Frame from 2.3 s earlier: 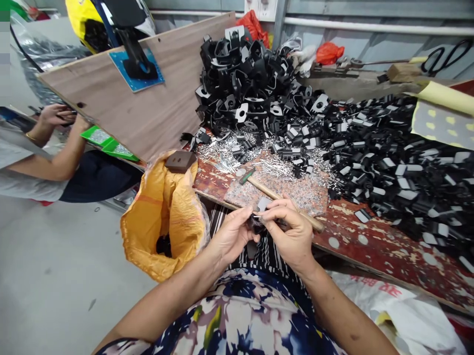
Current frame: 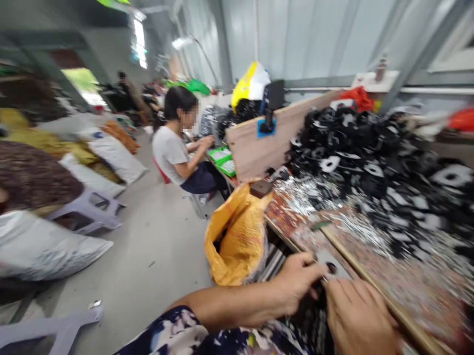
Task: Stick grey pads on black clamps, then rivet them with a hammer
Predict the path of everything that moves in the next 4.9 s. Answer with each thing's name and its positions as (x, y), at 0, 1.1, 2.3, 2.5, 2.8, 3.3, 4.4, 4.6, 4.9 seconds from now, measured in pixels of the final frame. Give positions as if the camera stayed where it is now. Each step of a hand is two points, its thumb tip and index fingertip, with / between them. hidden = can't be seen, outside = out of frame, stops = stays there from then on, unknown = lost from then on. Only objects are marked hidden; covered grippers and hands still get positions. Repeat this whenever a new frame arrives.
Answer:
wooden-handled hammer with green head: (363, 278) (352, 265) (375, 259) (375, 259) (374, 261) (371, 263) (368, 260) stops
black clamp with grey pad: (326, 270) (293, 236) (307, 265) (315, 270) (308, 262) hidden hidden hidden hidden
small black clamp jaw piece: hidden hidden hidden hidden hidden hidden hidden (376, 214) (418, 214)
left hand: (339, 273)/(327, 278) (296, 229)/(292, 242) (309, 238)/(308, 247) (315, 241)/(315, 252) (314, 235)/(313, 247) (260, 225)/(255, 224) (342, 237)/(340, 247) (338, 244)/(338, 250) (339, 246)/(331, 251)
right hand: (330, 294)/(331, 307) (379, 300)/(366, 273) (316, 253)/(312, 249) (335, 253)/(330, 263) (411, 293)/(412, 311) (409, 294)/(400, 281) (406, 243)/(382, 229) (397, 229)/(377, 225) (411, 212)/(395, 207)

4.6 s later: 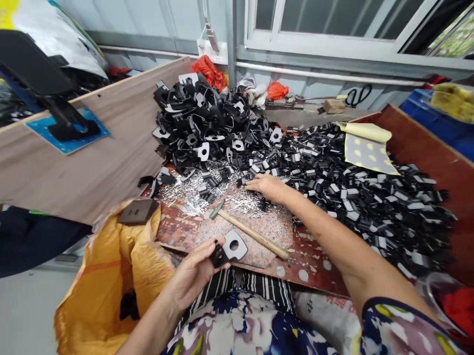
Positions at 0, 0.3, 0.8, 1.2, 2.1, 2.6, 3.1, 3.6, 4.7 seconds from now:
black clamp with grey pad: (230, 248) (221, 244) (241, 234) (245, 241) (245, 238) (254, 245) (225, 246) (202, 230) (211, 239)
small black clamp jaw piece: (244, 183) (261, 175) (244, 231) (247, 242) hidden hidden hidden hidden hidden
left hand: (215, 244)/(221, 242) (215, 246)/(214, 251) (241, 238)/(241, 240) (245, 251)/(246, 252) (243, 246)/(238, 249) (261, 267)/(251, 269) (229, 261)/(218, 272) (195, 236)/(192, 244) (206, 230)/(210, 234)
right hand: (258, 188)/(246, 193) (258, 176)/(250, 175) (249, 227)/(237, 227) (254, 239)/(240, 236) (308, 232)/(306, 233) (282, 256)/(282, 254) (247, 229)/(246, 233) (236, 202)/(232, 207) (216, 232)/(215, 240)

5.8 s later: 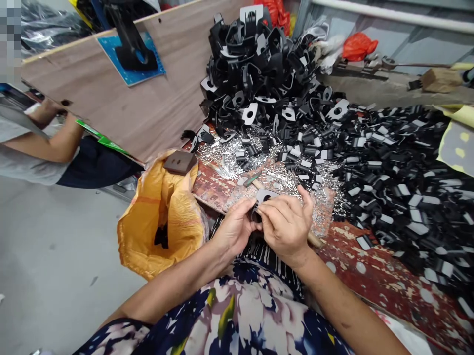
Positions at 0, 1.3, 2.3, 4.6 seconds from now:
wooden-handled hammer with green head: (259, 186) (289, 217) (284, 210) (282, 211)
black clamp with grey pad: (261, 205) (258, 190) (263, 185) (228, 215)
left hand: (256, 200)/(255, 204) (258, 200)/(252, 211) (256, 182)/(248, 189) (227, 208)/(231, 212)
right hand: (264, 211)/(258, 214) (311, 247)/(302, 247) (295, 228)/(282, 227) (323, 287)/(310, 277)

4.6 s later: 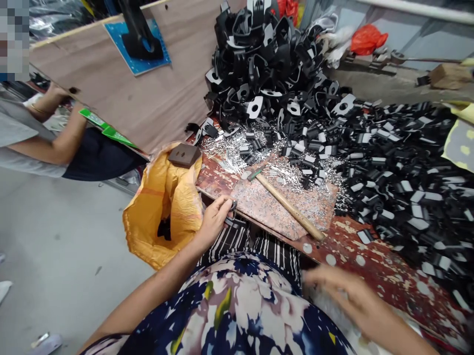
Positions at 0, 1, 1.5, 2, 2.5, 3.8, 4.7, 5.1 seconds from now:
wooden-handled hammer with green head: (286, 204) (268, 212) (276, 207) (262, 214) (290, 189) (317, 204) stops
black clamp with grey pad: (232, 207) (232, 205) (230, 207) (231, 207) (215, 206) hidden hidden hidden
black clamp with grey pad: (193, 130) (193, 130) (193, 130) (193, 130) (193, 130) (195, 126) (225, 177) (235, 197)
small black clamp jaw piece: hidden hidden hidden hidden hidden hidden (334, 170) (288, 222)
left hand: (232, 200)/(235, 204) (227, 198)/(232, 211) (226, 197)/(232, 211) (226, 198)/(234, 209) (209, 192)/(219, 195) (211, 136)/(202, 139) (229, 170)/(224, 173) (238, 195)/(236, 189)
right hand: (325, 276)/(312, 267) (293, 232)/(282, 212) (297, 230)/(290, 207) (288, 232)/(277, 212) (307, 204)/(303, 189) (240, 210)/(231, 202) (338, 177)/(326, 166) (297, 219)/(284, 214)

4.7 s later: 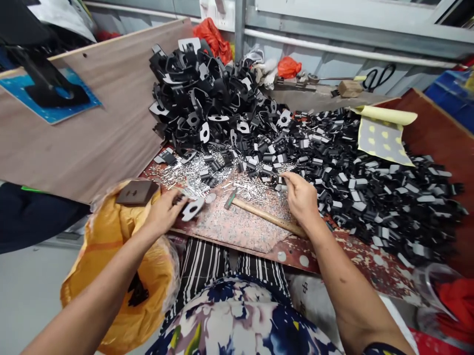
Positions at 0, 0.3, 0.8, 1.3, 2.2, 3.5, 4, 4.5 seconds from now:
black clamp with grey pad: (189, 206) (199, 227) (215, 213) (238, 236) (234, 209) (250, 221) (248, 219) (251, 240)
small black clamp jaw piece: (283, 178) (255, 237) (269, 243) (269, 238) (269, 228) (252, 231) (288, 232) (255, 235)
left hand: (188, 200)/(185, 203) (196, 227)/(196, 219) (212, 219)/(211, 219) (233, 236)/(229, 251) (240, 217)/(238, 198) (188, 260)/(195, 242) (248, 235)/(244, 243) (252, 240)/(256, 241)
right hand: (287, 183)/(277, 176) (263, 232)/(250, 231) (269, 251)/(254, 228) (320, 305)/(321, 316) (271, 231)/(269, 213) (261, 234)/(254, 233) (285, 232)/(277, 224) (261, 235)/(248, 231)

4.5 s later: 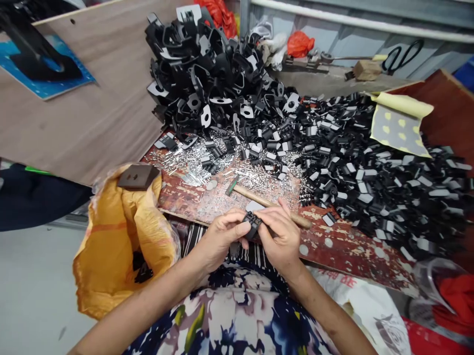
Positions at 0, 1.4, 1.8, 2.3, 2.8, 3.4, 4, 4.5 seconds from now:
black clamp with grey pad: (251, 226) (245, 217) (235, 215) (230, 213) (230, 214) (228, 223) (223, 218) (210, 251)
left hand: (252, 226)/(256, 228) (245, 223)/(231, 234) (230, 219)/(220, 228) (226, 208)/(228, 217) (225, 211)/(226, 218) (225, 210)/(228, 210) (223, 214)/(221, 222) (205, 248)/(206, 239)
right hand: (261, 222)/(248, 217) (270, 206)/(261, 205) (264, 186)/(259, 190) (240, 217)/(241, 221) (234, 220)/(232, 230) (230, 215)/(232, 218) (223, 223)/(224, 232) (232, 234)/(222, 234)

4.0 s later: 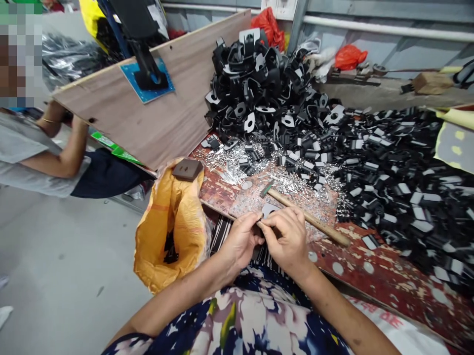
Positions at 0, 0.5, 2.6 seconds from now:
black clamp with grey pad: (264, 217) (248, 246) hidden
left hand: (265, 213)/(260, 220) (244, 242)/(243, 234) (221, 142)/(221, 139)
right hand: (265, 221)/(265, 230) (269, 235)/(260, 232) (274, 201)/(268, 190)

